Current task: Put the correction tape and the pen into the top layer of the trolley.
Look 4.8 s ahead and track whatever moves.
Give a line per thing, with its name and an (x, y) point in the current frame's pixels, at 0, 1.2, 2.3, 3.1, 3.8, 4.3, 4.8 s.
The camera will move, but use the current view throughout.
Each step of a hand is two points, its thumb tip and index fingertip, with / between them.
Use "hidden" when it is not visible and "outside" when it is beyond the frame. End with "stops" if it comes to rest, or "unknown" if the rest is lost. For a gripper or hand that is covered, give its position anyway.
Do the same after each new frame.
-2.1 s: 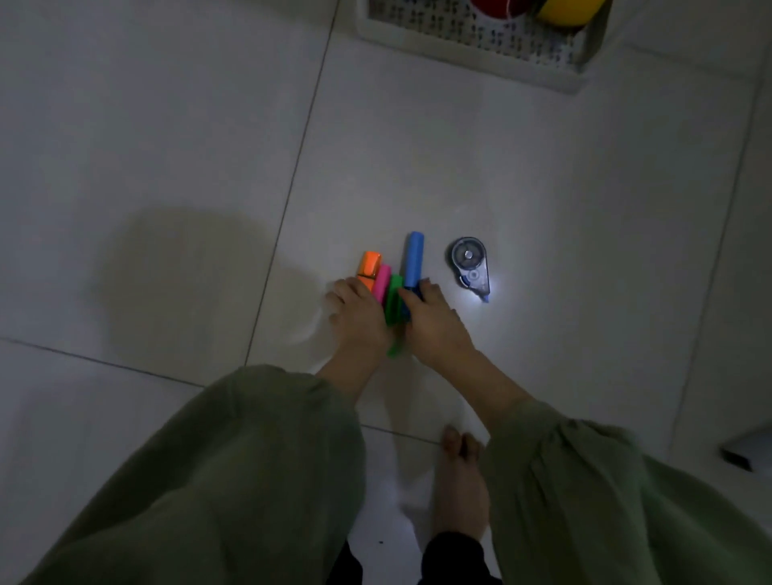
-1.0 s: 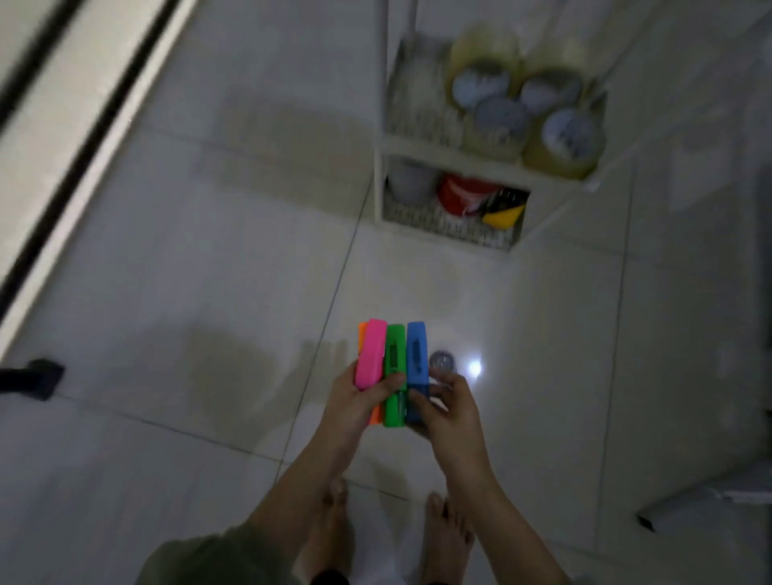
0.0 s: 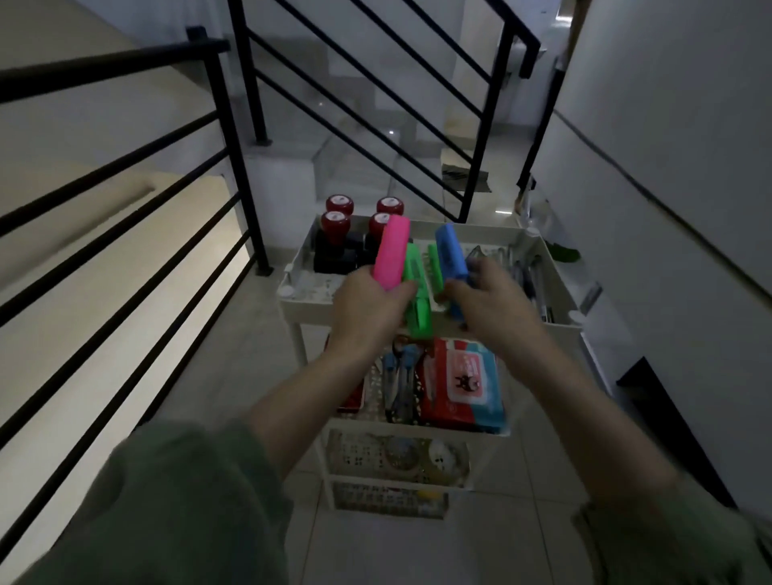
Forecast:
bunch of colored highlighter pens: (417, 271) (440, 267) hidden hidden (437, 279) stops
blue-gray correction tape: outside outside outside outside outside (465, 487) (595, 271)
red correction tape: hidden hidden outside outside outside (433, 489) (555, 284)
left hand: (417, 279)/(405, 278) (446, 266)/(427, 259) outside outside outside unknown
right hand: (449, 273)/(450, 261) (448, 276)/(452, 266) outside outside outside unknown

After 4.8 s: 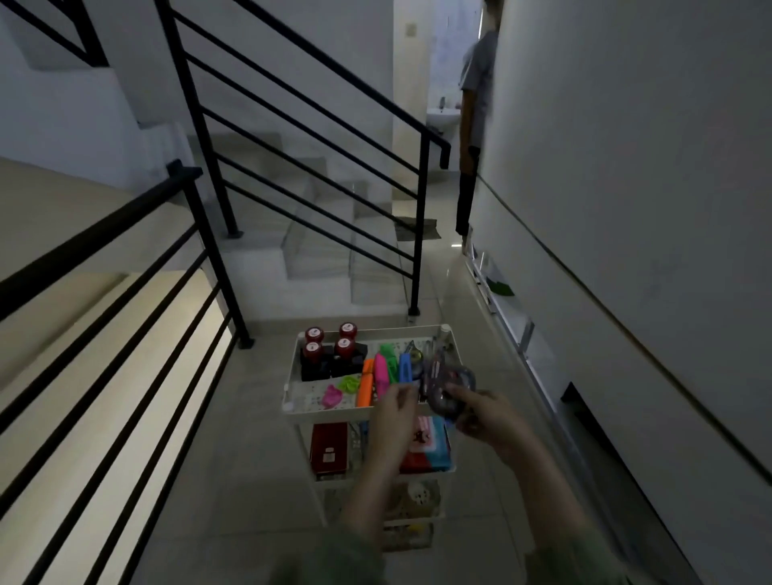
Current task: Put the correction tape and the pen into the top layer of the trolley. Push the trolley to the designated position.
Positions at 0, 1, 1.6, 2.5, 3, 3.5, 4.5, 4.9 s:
blue-gray correction tape: (456, 384) (416, 357) (412, 357) (414, 354) hidden hidden hidden hidden
red correction tape: (442, 388) (405, 362) (404, 366) (407, 357) hidden hidden hidden hidden
white tiered trolley: (376, 428) (376, 428) (376, 428) (376, 428) (384, 438) (374, 445) (378, 443) (383, 445)
left hand: (413, 388)/(416, 385) (394, 391)/(389, 366) (391, 384)/(389, 359) (328, 468)/(301, 457) (307, 462)/(309, 454) (300, 451)/(306, 439) (305, 484)/(309, 468) (306, 488)/(317, 472)
right hand: (443, 389)/(447, 401) (408, 357)/(416, 368) (420, 359)/(423, 357) (451, 442)/(470, 438) (454, 445)/(463, 433) (456, 434)/(449, 433) (452, 479)/(447, 460) (455, 477)/(444, 465)

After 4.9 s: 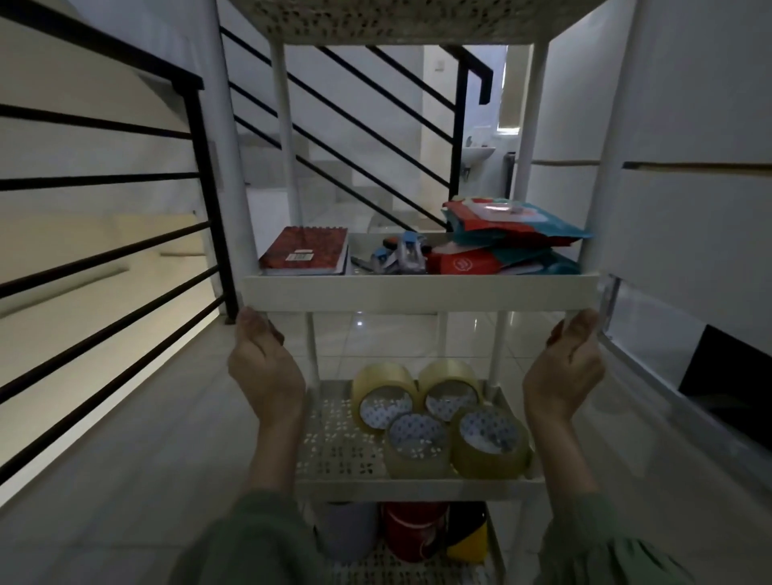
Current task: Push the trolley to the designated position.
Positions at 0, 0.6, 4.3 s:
white tiered trolley: (416, 289) (413, 314) (412, 332)
left hand: (240, 312)/(276, 317) (288, 391)/(294, 430) (256, 446)/(297, 444)
right hand: (589, 316)/(549, 323) (534, 386)/(527, 426) (568, 423)/(527, 420)

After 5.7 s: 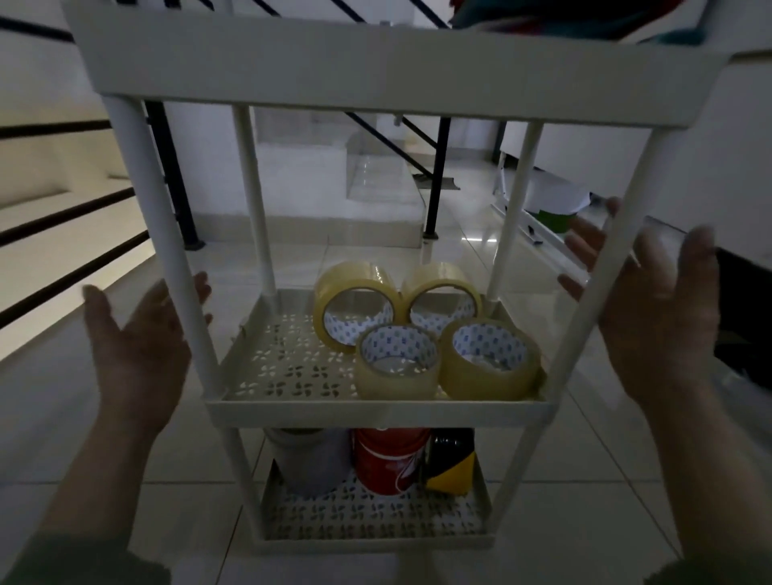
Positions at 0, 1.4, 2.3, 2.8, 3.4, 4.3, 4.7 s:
white tiered trolley: (392, 229) (392, 229) (400, 206) (395, 224) (389, 232) (447, 214) (486, 207)

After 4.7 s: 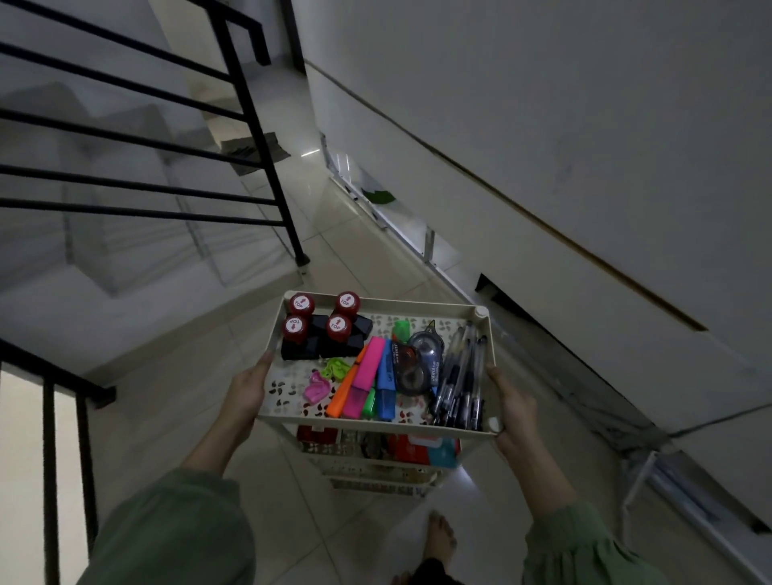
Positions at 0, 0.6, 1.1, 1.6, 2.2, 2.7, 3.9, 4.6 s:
white tiered trolley: (380, 396) (453, 345) (504, 300) (547, 278) (573, 271) (579, 264) (579, 271) (576, 272)
left hand: (274, 349)/(289, 376) (369, 276)/(382, 300) (451, 211)/(459, 234) (513, 188)/(510, 212) (540, 187)/(534, 205) (544, 183)/(536, 201) (552, 185)/(541, 210) (544, 191)/(525, 211)
right hand: (484, 366)/(479, 380) (560, 338)/(554, 346) (619, 311)/(609, 339) (660, 297)/(643, 302) (685, 293)/(670, 298) (696, 287)/(679, 291) (695, 291)/(673, 303) (701, 289)/(680, 301)

